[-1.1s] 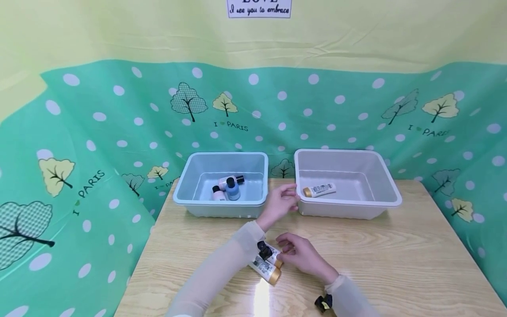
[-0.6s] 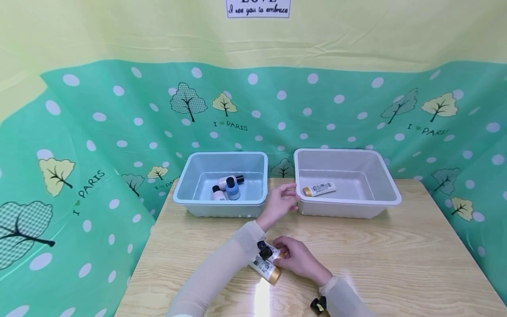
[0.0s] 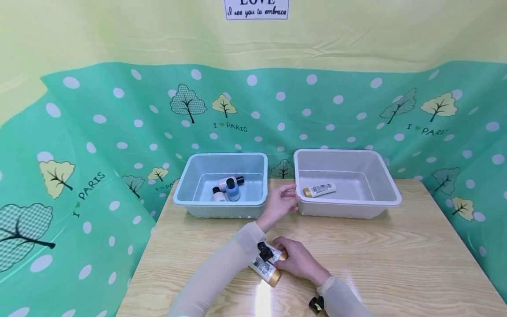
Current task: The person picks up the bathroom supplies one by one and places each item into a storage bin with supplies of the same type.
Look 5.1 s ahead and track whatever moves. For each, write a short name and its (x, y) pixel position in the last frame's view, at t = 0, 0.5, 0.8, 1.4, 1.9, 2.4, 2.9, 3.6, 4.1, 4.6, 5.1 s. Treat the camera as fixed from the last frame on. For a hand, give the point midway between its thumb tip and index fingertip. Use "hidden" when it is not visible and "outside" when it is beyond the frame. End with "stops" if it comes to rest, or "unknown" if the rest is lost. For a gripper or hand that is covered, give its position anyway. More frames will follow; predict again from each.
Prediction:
white tube with gold cap: (274, 253) (279, 252) (285, 248) (329, 230) (348, 192) (340, 165) (333, 165) (327, 179) stops
right hand: (271, 256) (283, 250) (294, 245) (344, 231) (365, 193) (353, 160) (342, 160) (335, 174) (335, 158) (319, 197) (294, 241)

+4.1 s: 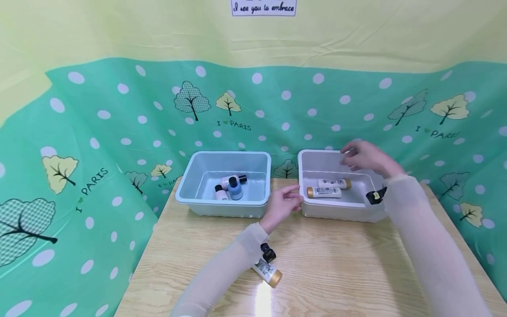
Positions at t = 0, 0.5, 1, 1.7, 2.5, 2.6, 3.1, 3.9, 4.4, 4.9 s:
white tube with gold cap: (266, 271) (266, 271) (266, 271) (266, 270) (270, 267) (273, 266) (288, 260) (327, 225) (349, 175) (338, 157)
right hand: (339, 159) (323, 199) (295, 243) (266, 272) (273, 268) (276, 266) (297, 255) (343, 224) (364, 170) (350, 151)

